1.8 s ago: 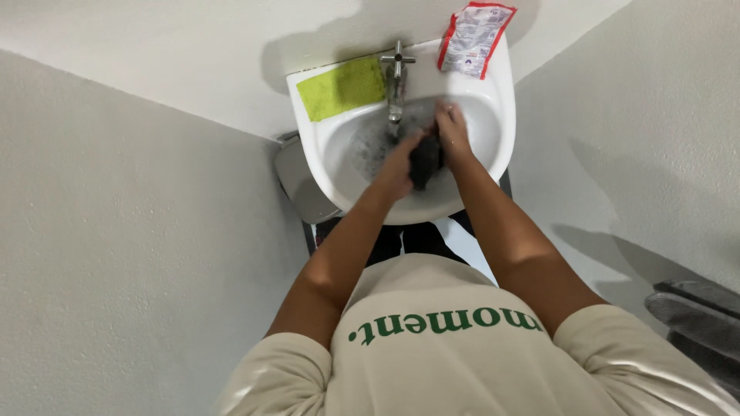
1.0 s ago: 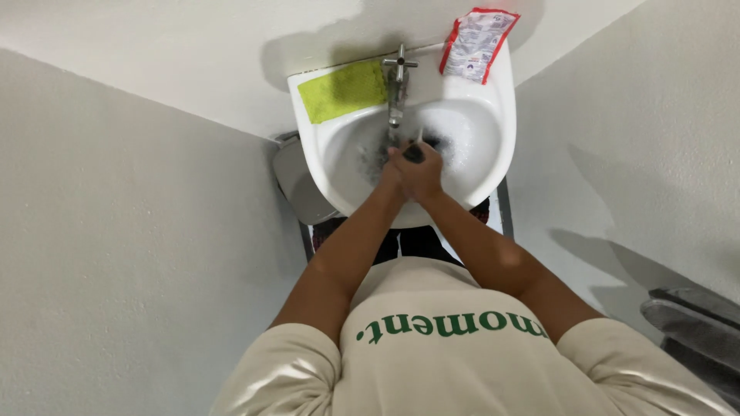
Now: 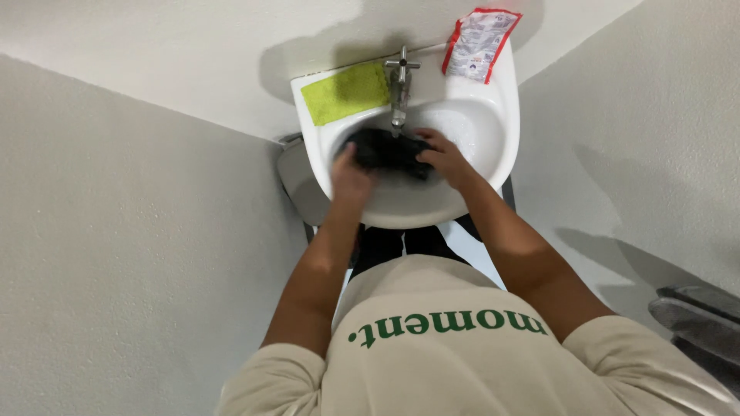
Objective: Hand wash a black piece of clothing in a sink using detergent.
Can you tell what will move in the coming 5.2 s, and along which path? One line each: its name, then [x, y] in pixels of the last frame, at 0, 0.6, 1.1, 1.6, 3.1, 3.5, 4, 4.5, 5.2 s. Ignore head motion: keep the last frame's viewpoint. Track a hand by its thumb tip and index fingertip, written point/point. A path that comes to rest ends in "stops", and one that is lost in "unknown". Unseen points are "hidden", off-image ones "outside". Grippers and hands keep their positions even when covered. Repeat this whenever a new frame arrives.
black garment: [388, 151] [419, 167] [410, 149] [400, 147] [397, 169] [397, 160] [397, 149] [414, 158] [420, 149]
left hand: [348, 140]/[362, 138] [409, 129]/[423, 136] [362, 130]/[364, 137] [341, 140]/[355, 150] [406, 158]/[386, 157] [367, 138]/[366, 139] [389, 136]/[403, 141] [397, 144]/[398, 143] [398, 131]/[403, 133]
right hand: [416, 161]/[412, 150] [416, 137]/[427, 152] [455, 121]/[463, 118] [432, 158]/[436, 150] [413, 166]/[417, 154] [405, 136]/[413, 136] [387, 145]/[394, 150] [418, 111]/[434, 92] [411, 66]/[408, 90]

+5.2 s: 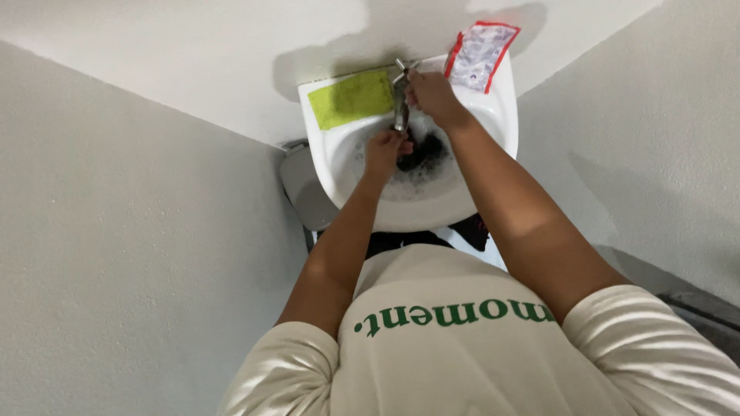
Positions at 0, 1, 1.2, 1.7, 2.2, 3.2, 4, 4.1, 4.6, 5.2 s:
black garment: [420, 153] [405, 153] [413, 153] [397, 158] [395, 170] [412, 167] [423, 161] [414, 157] [396, 163] [414, 156]
left hand: [398, 136]/[403, 137] [395, 135]/[402, 142] [400, 132]/[401, 138] [373, 162]/[365, 166] [380, 154]/[382, 160] [408, 155]/[405, 157] [391, 140]/[405, 145] [408, 140]/[419, 147] [368, 149]/[357, 152] [404, 145]/[416, 149]
right hand: [411, 72]/[408, 95] [389, 157]/[402, 153] [399, 149]/[413, 146] [427, 141]/[435, 123] [404, 172]/[405, 164] [416, 129]/[419, 137] [387, 161]/[398, 162] [400, 152]/[412, 155] [423, 174]/[430, 166] [383, 168]/[399, 161]

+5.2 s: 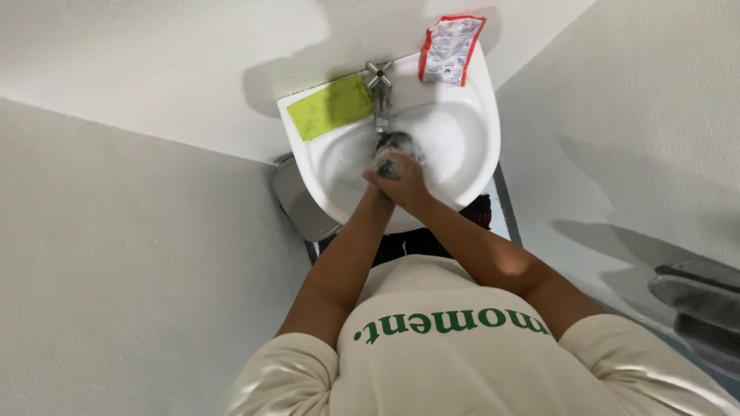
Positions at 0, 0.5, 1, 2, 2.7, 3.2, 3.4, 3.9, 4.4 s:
black garment: [393, 155] [406, 158] [385, 165] [410, 152] [427, 160] [408, 160] [406, 155] [426, 154] [419, 154]
left hand: [383, 145]/[397, 147] [399, 142]/[400, 150] [357, 171]/[351, 180] [413, 162]/[403, 141] [424, 155]/[432, 152] [396, 149]/[405, 137] [395, 144]/[405, 130] [447, 167]/[432, 142] [411, 133]/[405, 135]
right hand: [361, 170]/[378, 162] [405, 141]/[416, 137] [427, 145]/[431, 130] [426, 154]/[416, 148] [439, 127]/[420, 136] [435, 130]/[429, 136] [426, 118]/[423, 128] [430, 126]/[407, 135] [419, 129]/[418, 132]

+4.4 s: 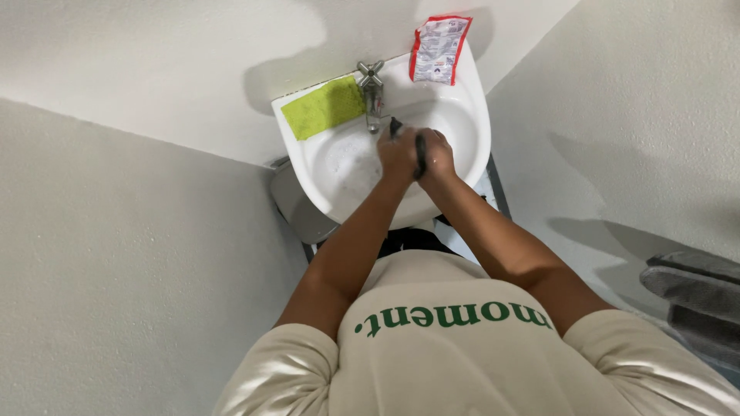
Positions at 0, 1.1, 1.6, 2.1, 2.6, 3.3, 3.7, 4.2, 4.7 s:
black garment: [419, 150] [388, 147] [403, 147] [430, 146] [448, 118] [464, 107] [445, 116] [415, 198] [410, 176]
left hand: [411, 130]/[404, 132] [359, 127]/[362, 135] [417, 118]/[406, 129] [434, 138]/[415, 129] [372, 128]/[363, 127] [391, 152]/[378, 148] [360, 117]/[331, 43] [437, 173]/[457, 126] [404, 154]/[393, 143]
right hand: [419, 125]/[418, 128] [398, 146]/[405, 142] [413, 140]/[406, 109] [420, 104]/[426, 102] [498, 53]/[498, 55] outside [637, 16]/[628, 29] [430, 160]/[411, 122] [434, 142]/[426, 126]

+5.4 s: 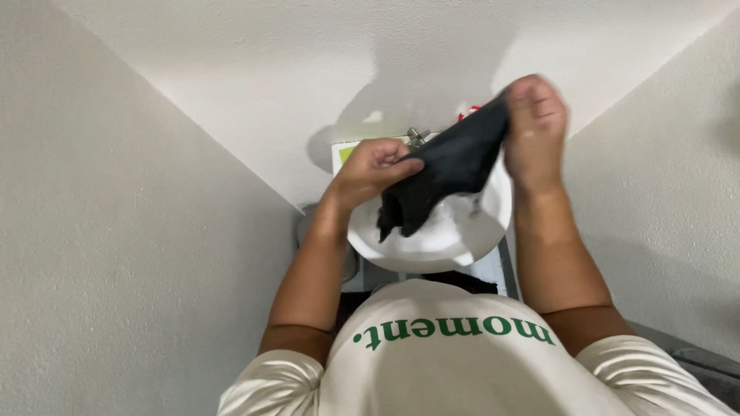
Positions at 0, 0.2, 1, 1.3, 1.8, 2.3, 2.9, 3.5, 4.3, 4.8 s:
black garment: [449, 165] [466, 159] [475, 151] [486, 153] [493, 157] [419, 194] [436, 189] [468, 162] [424, 156] [425, 187]
left hand: [417, 167]/[407, 173] [401, 173]/[394, 176] [372, 148]/[370, 157] [364, 186]/[357, 181] [347, 161]/[346, 167] [421, 149]/[412, 139] [430, 171]/[439, 148] [388, 196]/[381, 189] [388, 135]/[375, 132] [417, 145]/[427, 134]
right hand: [515, 84]/[504, 101] [591, 64]/[580, 81] [638, 80]/[623, 91] [689, 76]/[652, 74] [669, 93]/[672, 85] [446, 142]/[453, 140] [444, 158]/[446, 158] [538, 107]/[541, 104] [466, 124]/[468, 117] [427, 149]/[434, 128]

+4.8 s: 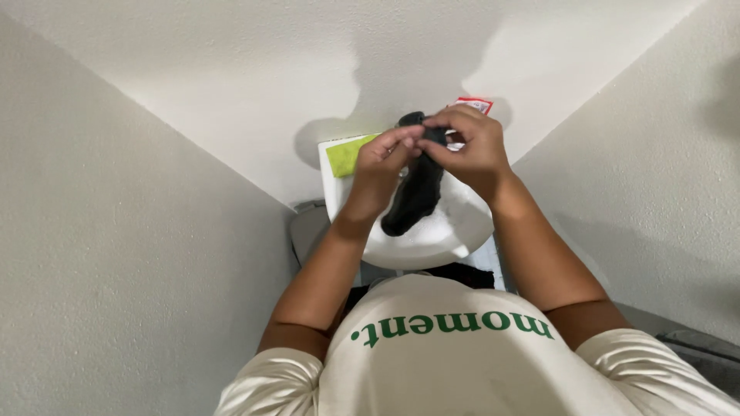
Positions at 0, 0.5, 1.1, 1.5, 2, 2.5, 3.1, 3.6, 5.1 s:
black garment: [419, 183] [425, 178] [414, 160] [429, 165] [452, 100] [458, 116] [429, 119] [408, 152] [402, 202]
left hand: [409, 140]/[418, 128] [429, 163]/[413, 137] [417, 148]/[395, 86] [411, 137]/[384, 104] [399, 162]/[406, 158] [418, 179]/[384, 133] [409, 155]/[402, 129] [375, 149]/[380, 125] [374, 182]/[374, 164]
right hand: [419, 143]/[426, 122] [441, 145]/[447, 133] [437, 155]/[439, 113] [424, 133]/[430, 129] [488, 69]/[478, 66] [473, 88]/[466, 80] [450, 103]/[440, 93] [435, 159]/[440, 153] [406, 200]/[409, 193]

